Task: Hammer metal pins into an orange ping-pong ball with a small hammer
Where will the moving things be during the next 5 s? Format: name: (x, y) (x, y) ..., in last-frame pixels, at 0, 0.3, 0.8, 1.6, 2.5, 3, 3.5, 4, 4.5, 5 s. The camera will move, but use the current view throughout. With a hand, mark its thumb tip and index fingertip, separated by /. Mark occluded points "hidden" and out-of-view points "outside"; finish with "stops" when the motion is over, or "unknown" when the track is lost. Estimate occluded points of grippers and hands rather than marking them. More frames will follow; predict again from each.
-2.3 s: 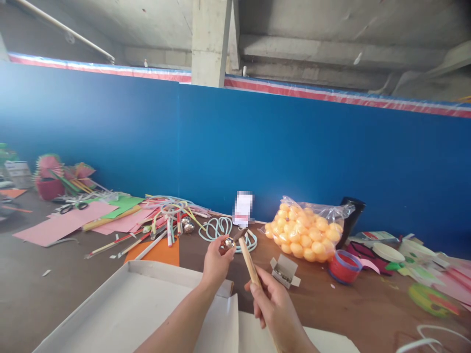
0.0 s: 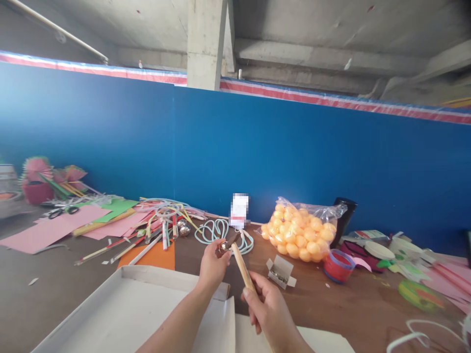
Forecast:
small hammer with wooden handle: (244, 272) (245, 272) (246, 271) (249, 278) (235, 308) stops
orange ping-pong ball studded with metal pins: (224, 246) (224, 246) (223, 247) (224, 246) (231, 248) (242, 252) (241, 256) (239, 260) stops
left hand: (230, 250)/(225, 241) (230, 249)/(226, 241) (229, 250)/(225, 241) (227, 248)/(224, 239) (235, 250)/(231, 241) (244, 256)/(240, 241) (244, 263)/(241, 247) (243, 266)/(240, 254) (242, 261)/(237, 251) (244, 261)/(238, 251)
right hand: (245, 286)/(241, 272) (246, 285)/(242, 271) (246, 284)/(242, 271) (247, 283)/(243, 279) (244, 288)/(240, 289) (245, 287)/(239, 292) (246, 285)/(241, 290) (278, 266)/(275, 263) (278, 275)/(277, 279) (280, 277)/(281, 286)

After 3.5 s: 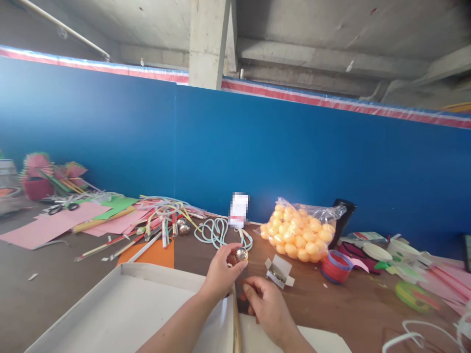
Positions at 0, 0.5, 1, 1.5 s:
right hand: (246, 283)/(240, 288) (278, 266)/(274, 263) (277, 275)/(276, 279) (280, 277)/(280, 286)

